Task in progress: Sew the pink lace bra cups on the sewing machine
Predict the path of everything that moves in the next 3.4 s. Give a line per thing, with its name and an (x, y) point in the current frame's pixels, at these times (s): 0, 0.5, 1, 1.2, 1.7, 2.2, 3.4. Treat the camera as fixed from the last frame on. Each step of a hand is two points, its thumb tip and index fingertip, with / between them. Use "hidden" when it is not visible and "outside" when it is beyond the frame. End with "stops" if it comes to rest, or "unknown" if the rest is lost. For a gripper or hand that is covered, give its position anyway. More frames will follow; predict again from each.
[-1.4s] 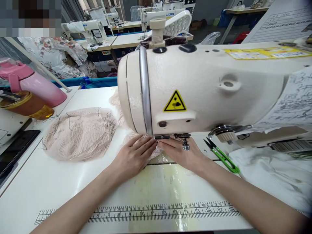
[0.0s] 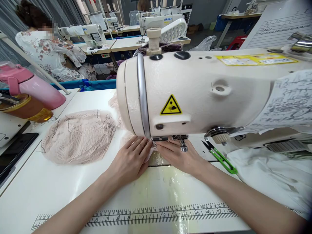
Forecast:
pink lace bra cup: (139, 142) (138, 140) (138, 140) (138, 140) (144, 145) (141, 145) (146, 157)
left hand: (150, 156)/(154, 144) (151, 156)/(155, 142) (148, 155)/(154, 151) (147, 152)/(150, 151) (142, 157)/(144, 160) (148, 159)/(144, 165) (142, 162)/(154, 145)

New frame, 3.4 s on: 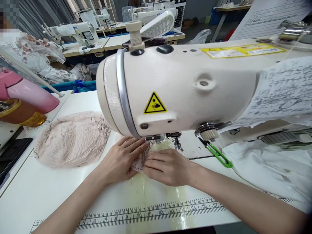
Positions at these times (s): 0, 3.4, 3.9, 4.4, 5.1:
pink lace bra cup: (141, 156) (128, 139) (123, 137) stops
left hand: (138, 162)/(149, 143) (140, 150)/(146, 143) (142, 150)/(150, 140) (143, 151)/(151, 143) (145, 151)/(150, 141)
right hand: (147, 167)/(148, 170) (161, 148)/(151, 146) unknown

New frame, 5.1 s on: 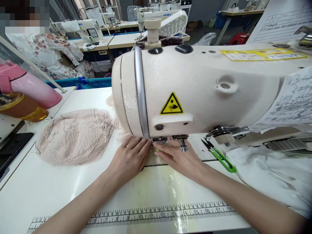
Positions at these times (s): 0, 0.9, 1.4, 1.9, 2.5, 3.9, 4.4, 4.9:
pink lace bra cup: (128, 135) (128, 134) (124, 127) (124, 136) stops
pink lace bra cup: (75, 137) (75, 137) (75, 137) (85, 136) outside (145, 173) stops
left hand: (148, 152)/(153, 141) (147, 151)/(151, 138) (132, 141)/(133, 132) (69, 130)/(72, 131) outside (155, 162)/(159, 141) (155, 162)/(158, 142) (156, 162)/(159, 144)

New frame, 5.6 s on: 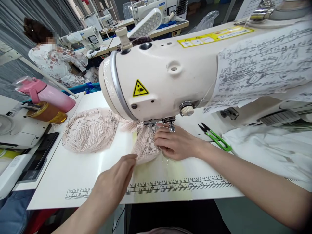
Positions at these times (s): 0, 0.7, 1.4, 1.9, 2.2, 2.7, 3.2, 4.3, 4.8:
pink lace bra cup: (146, 144) (148, 143) (148, 142) (148, 141) (148, 139) (147, 137) (146, 136) stops
left hand: (132, 168)/(138, 162) (146, 147)/(153, 150) (149, 151)/(151, 146) (150, 151)/(153, 145) (149, 149)/(156, 142) (148, 146)/(154, 140) (144, 144)/(148, 140) (147, 142)/(151, 131) (150, 143)/(153, 131)
right hand: (161, 145)/(159, 147) (158, 149)/(156, 142) (158, 145)/(154, 146) (160, 143)/(156, 146) (161, 138)/(160, 142) (161, 138)/(159, 139) (157, 142)/(153, 144) (163, 135)/(156, 135) unknown

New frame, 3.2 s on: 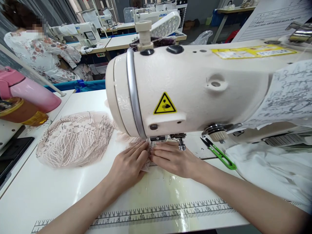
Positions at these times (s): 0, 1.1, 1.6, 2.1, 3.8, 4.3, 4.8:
pink lace bra cup: (145, 149) (144, 148) (144, 147) (143, 145) (140, 143) (138, 141) (136, 139)
left hand: (143, 159)/(148, 154) (147, 157)/(151, 143) (150, 157)/(154, 144) (148, 156)/(155, 150) (149, 155)/(154, 143) (149, 154)/(154, 142) (148, 154)/(153, 150)
right hand: (158, 156)/(153, 159) (165, 148)/(156, 148) unknown

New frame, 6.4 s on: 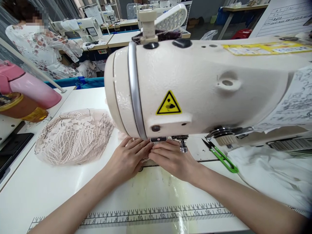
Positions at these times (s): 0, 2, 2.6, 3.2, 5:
pink lace bra cup: (139, 144) (133, 139) (133, 139) (131, 137) (130, 122)
left hand: (143, 155)/(155, 145) (147, 152)/(153, 146) (142, 148)/(148, 142) (145, 150)/(152, 141) (124, 125)/(129, 116)
right hand: (156, 153)/(151, 156) (160, 150)/(155, 144) (156, 154)/(150, 141) (158, 151)/(152, 142) (166, 145)/(160, 135)

